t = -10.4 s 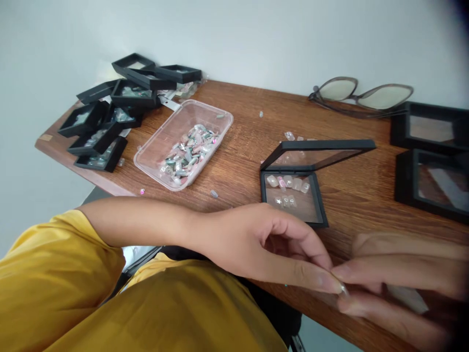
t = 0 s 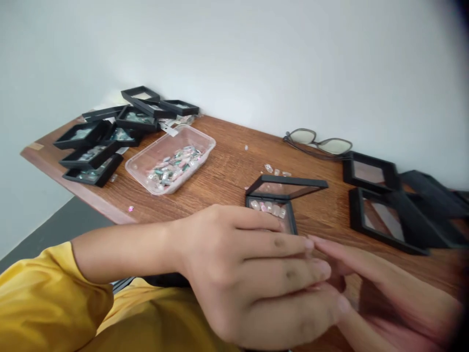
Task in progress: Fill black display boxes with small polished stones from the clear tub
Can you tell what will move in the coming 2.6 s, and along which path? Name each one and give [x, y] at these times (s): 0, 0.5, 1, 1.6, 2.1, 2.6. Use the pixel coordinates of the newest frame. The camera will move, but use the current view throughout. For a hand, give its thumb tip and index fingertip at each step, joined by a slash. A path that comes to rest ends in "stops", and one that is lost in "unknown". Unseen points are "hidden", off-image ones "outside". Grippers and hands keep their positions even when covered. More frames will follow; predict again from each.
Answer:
black hinged display box with stones: [273, 207] [273, 207] [273, 207] [270, 215] [271, 218] [280, 223]
left hand: [309, 295]/[314, 287] [307, 286]/[318, 286] [277, 232]/[304, 193] [268, 214]/[275, 167] [260, 196]/[278, 179] [260, 237]/[274, 233]

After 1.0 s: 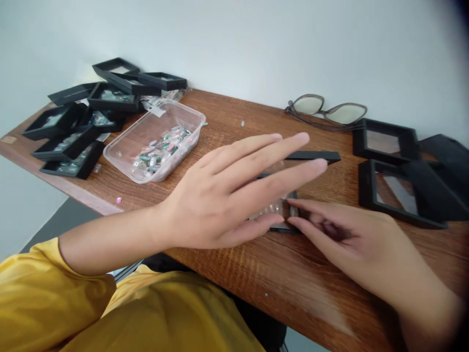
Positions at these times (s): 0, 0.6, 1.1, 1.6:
black hinged display box with stones: [278, 200] [269, 196] [271, 200] [281, 205]
left hand: [277, 216]/[311, 168] [267, 197]/[275, 140] [258, 177]/[279, 155] [259, 222]/[274, 217]

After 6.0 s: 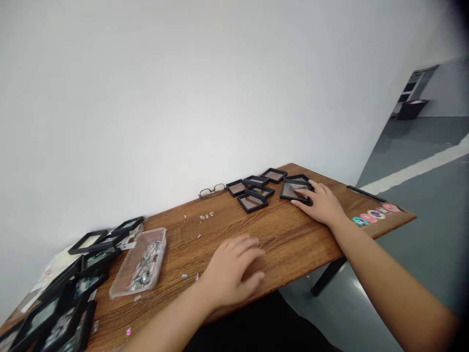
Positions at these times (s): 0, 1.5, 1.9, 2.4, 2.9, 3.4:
empty black display box: [263, 192] [270, 204] [272, 193] [275, 199] [279, 203] [304, 204]
left hand: [261, 277]/[262, 257] [239, 272]/[240, 277] [240, 273]/[241, 275] [246, 279]/[245, 278] [251, 282]/[249, 283] [253, 280]/[248, 280]

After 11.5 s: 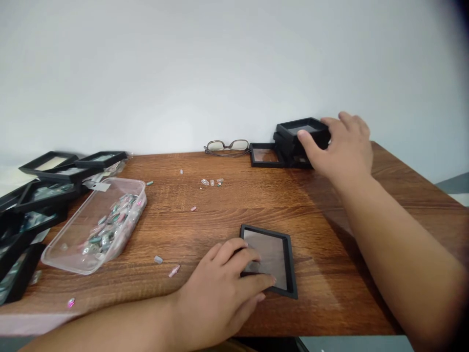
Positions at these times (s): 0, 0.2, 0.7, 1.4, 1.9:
empty black display box: [267, 154] [267, 154] [264, 155] [265, 167] [306, 119]
left hand: [260, 295]/[276, 279] [260, 295]/[276, 280] [259, 293]/[272, 267] [262, 297]/[266, 261] [262, 296]/[269, 263]
right hand: [299, 135]/[318, 122] [300, 137]/[316, 125] [257, 167]/[258, 157] [258, 177]/[260, 177] [293, 137]/[295, 134]

